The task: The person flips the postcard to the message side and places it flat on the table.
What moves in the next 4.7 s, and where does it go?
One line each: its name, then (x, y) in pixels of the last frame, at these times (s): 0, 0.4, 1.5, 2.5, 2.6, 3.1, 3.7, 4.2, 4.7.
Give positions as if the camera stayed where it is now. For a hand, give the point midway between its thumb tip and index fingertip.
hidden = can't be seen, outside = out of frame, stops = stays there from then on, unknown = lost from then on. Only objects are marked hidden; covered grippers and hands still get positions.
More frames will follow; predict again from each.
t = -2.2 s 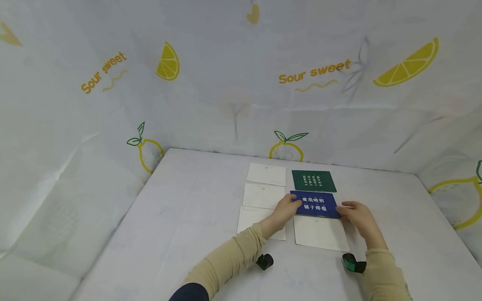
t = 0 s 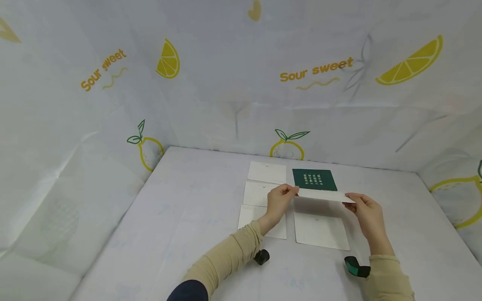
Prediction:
blue postcard with white back: (323, 196) (319, 198) (317, 203) stops
green postcard with white back: (314, 179) (314, 179) (314, 179) (314, 179) (314, 179) (315, 180) (315, 181) (317, 174) (319, 170)
left hand: (305, 191) (307, 197) (306, 209) (306, 179) (304, 176) (296, 172) (296, 172) (299, 169) (299, 166)
right hand: (355, 195) (348, 199) (341, 207) (349, 183) (351, 181) (354, 181) (350, 183) (349, 177) (348, 172)

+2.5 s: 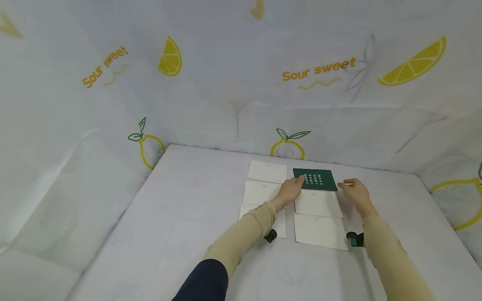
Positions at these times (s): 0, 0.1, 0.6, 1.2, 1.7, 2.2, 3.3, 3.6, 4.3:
green postcard with white back: (315, 179) (315, 179) (315, 180) (315, 181) (317, 174) (320, 170) (316, 173) (314, 175) (312, 180)
left hand: (307, 178) (305, 176) (296, 171) (297, 172) (300, 169) (300, 166) (302, 176) (301, 179) (300, 183)
right hand: (349, 184) (351, 181) (354, 181) (351, 183) (349, 178) (349, 173) (344, 175) (340, 179) (336, 186)

